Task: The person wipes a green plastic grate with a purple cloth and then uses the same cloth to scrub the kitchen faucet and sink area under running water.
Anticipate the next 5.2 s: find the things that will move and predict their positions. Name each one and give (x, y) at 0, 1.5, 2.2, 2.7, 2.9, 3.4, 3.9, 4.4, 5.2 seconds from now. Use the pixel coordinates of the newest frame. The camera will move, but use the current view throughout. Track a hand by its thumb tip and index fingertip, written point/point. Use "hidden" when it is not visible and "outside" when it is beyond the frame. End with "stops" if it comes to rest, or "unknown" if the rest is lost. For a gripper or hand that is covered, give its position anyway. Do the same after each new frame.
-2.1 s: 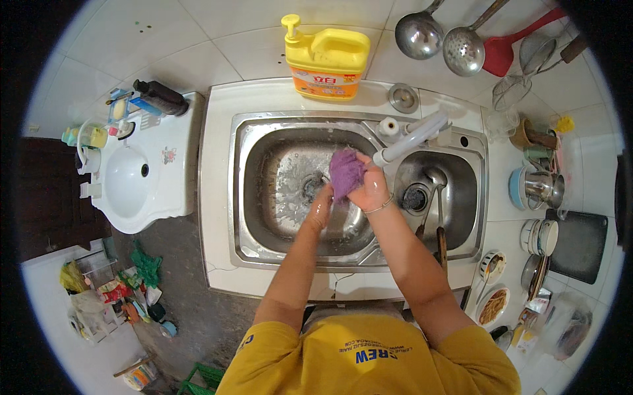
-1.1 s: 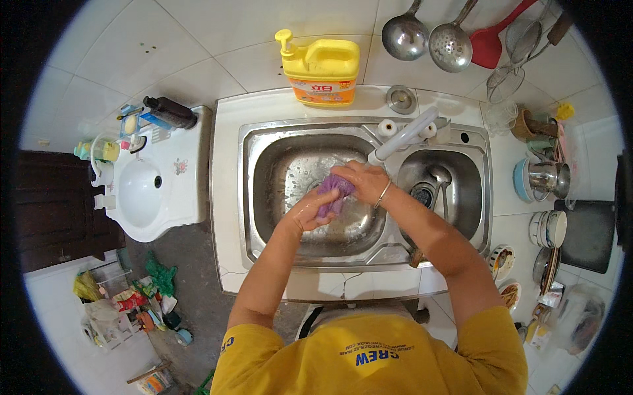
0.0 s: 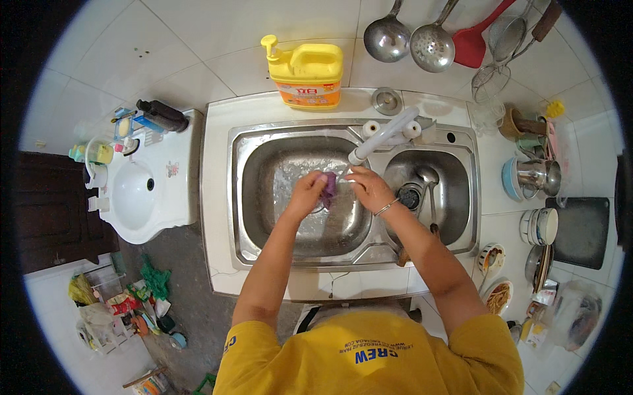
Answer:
purple cloth: (328, 188) (319, 184) (334, 174) (328, 185) (333, 183) (323, 180) (332, 150) (339, 141) (265, 151)
left hand: (327, 181)/(328, 186) (303, 172)/(315, 174) (325, 171)/(337, 166) (319, 163)/(331, 171) (323, 159)/(333, 170) (301, 176)/(302, 172) (313, 143)/(303, 132) (357, 149)/(363, 127) (272, 160)/(253, 139)
right hand: (354, 188)/(348, 181) (322, 188)/(327, 173) (339, 170)/(339, 160) (329, 174)/(331, 174) (331, 163)/(335, 169) (350, 163)/(354, 170) (367, 145)/(370, 142) (368, 182)/(368, 174) (369, 185)/(369, 180)

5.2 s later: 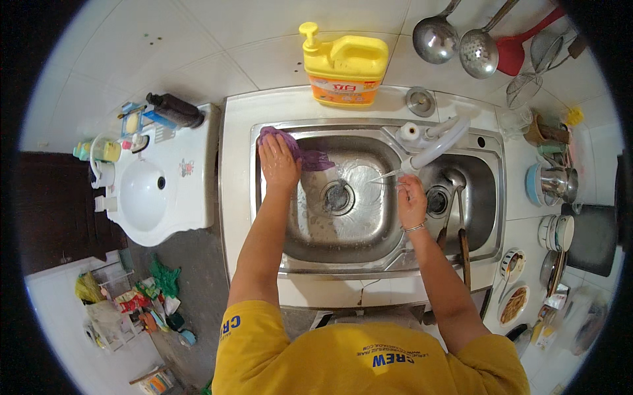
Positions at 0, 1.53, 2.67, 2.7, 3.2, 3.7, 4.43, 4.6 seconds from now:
purple cloth: (290, 148) (370, 169) (380, 179) (379, 182) (373, 189) (374, 182) (399, 184) (415, 186)
left hand: (297, 158)/(278, 135) (357, 158)/(373, 155) (362, 172)/(383, 167) (361, 173)/(383, 169) (361, 161)/(372, 166) (368, 164)/(370, 166) (379, 168)/(394, 168) (394, 169)/(404, 167)
right hand: (401, 187)/(400, 182) (383, 167)/(379, 154) (396, 155)/(396, 145) (396, 156)/(395, 147) (367, 199)/(374, 188) (367, 162)/(372, 168) (394, 189)/(393, 179) (413, 191)/(416, 183)

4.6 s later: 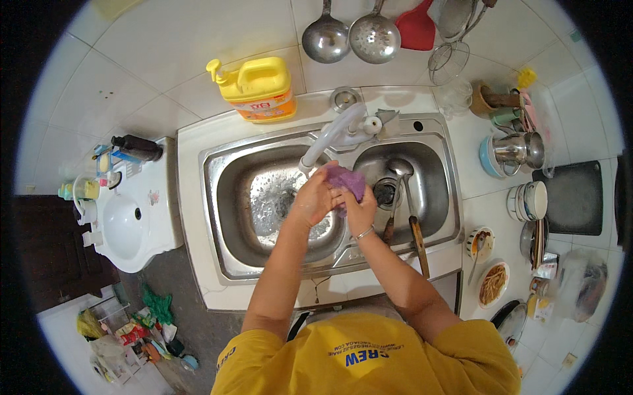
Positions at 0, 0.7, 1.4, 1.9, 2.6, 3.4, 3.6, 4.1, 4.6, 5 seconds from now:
purple cloth: (347, 182) (365, 172) (371, 163) (377, 155) (363, 149) (283, 188) (302, 177) (305, 192) (320, 198) (311, 192)
left hand: (322, 169)/(335, 166) (280, 193)/(291, 191) (289, 179)/(299, 179) (288, 177)/(297, 176) (295, 179)/(303, 179) (276, 172)/(290, 166) (291, 177)/(301, 170) (295, 180)/(308, 178) (303, 181)/(317, 181) (301, 180)/(314, 177)
right hand: (346, 187)/(350, 178) (363, 171)/(373, 162) (359, 209)/(360, 205) (373, 149)/(377, 148) (355, 157)/(359, 156) (293, 202)/(284, 185) (308, 168)/(304, 152) (303, 203)/(300, 200) (309, 169)/(317, 176) (288, 211)/(300, 211)

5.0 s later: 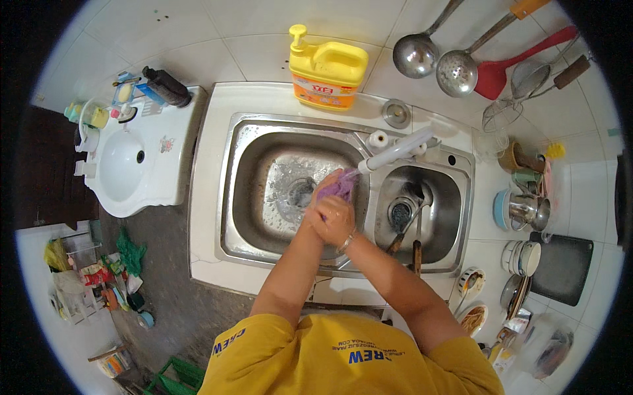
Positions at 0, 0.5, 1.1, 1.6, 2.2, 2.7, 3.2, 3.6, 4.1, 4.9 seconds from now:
purple cloth: (338, 189) (333, 197) (329, 187) (331, 185) (344, 199) (369, 212) (324, 217) (332, 169) (361, 205) (300, 244)
left hand: (328, 173)/(342, 176) (337, 170)/(350, 172) (319, 168)/(334, 172) (319, 166)/(331, 173) (334, 172)/(345, 169) (367, 222)/(368, 213) (311, 214)/(311, 208) (308, 163)/(310, 164) (348, 223)/(345, 219) (272, 259)/(273, 256)
right hand: (316, 201)/(326, 205) (331, 178)/(339, 180) (318, 205)/(320, 199) (325, 183)/(333, 182) (334, 168)/(342, 175) (375, 218)/(379, 211) (330, 206)/(331, 206) (355, 164)/(355, 156) (376, 216)/(372, 211) (300, 269)/(295, 263)

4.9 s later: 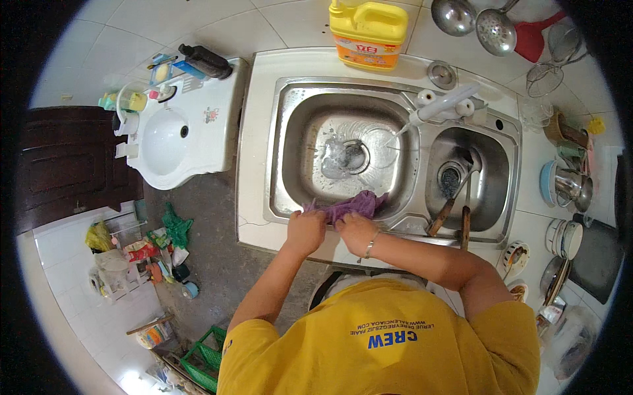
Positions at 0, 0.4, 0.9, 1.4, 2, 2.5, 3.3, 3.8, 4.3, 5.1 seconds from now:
purple cloth: (348, 207) (301, 197) (361, 130) (346, 108) (340, 163) (335, 210) (381, 132) (384, 151) (394, 99) (422, 131)
left hand: (320, 222)/(321, 220) (294, 219)/(289, 204) (318, 144)/(316, 124) (304, 141)/(308, 124) (337, 112)/(346, 104) (406, 129)/(406, 122) (377, 122)/(392, 119) (374, 132)/(385, 134) (379, 91)/(375, 82) (409, 143)/(405, 135)
right hand: (348, 233)/(343, 227) (305, 215)/(304, 212) (383, 122)/(380, 116) (322, 109)/(325, 102) (278, 193)/(276, 179) (346, 227)/(340, 223) (382, 140)/(383, 140) (388, 133)/(391, 137) (425, 108)/(425, 107) (447, 129)/(449, 129)

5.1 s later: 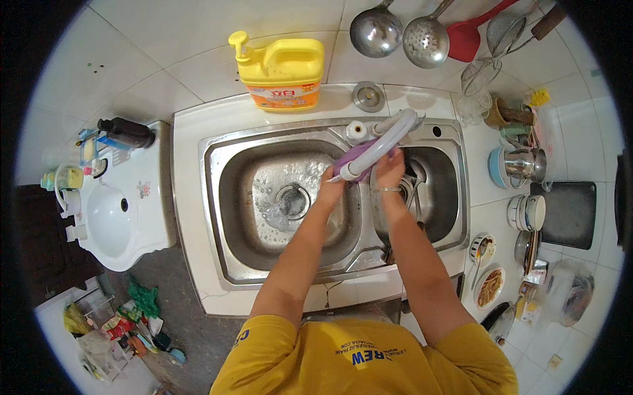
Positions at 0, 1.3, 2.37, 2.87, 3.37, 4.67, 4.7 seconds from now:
purple cloth: (356, 159) (305, 182) (310, 178) (322, 182) (327, 198) (327, 176) (323, 179)
left hand: (345, 174)/(340, 166) (293, 182)/(308, 174) (286, 182)/(295, 176) (310, 182)/(314, 166) (312, 174)/(325, 178) (324, 178)/(318, 158) (314, 177)/(308, 158)
right hand: (382, 151)/(384, 150) (297, 192)/(301, 171) (337, 190)/(332, 181) (332, 167)/(320, 169) (316, 174)/(327, 177) (321, 194)/(321, 172) (322, 191)/(322, 172)

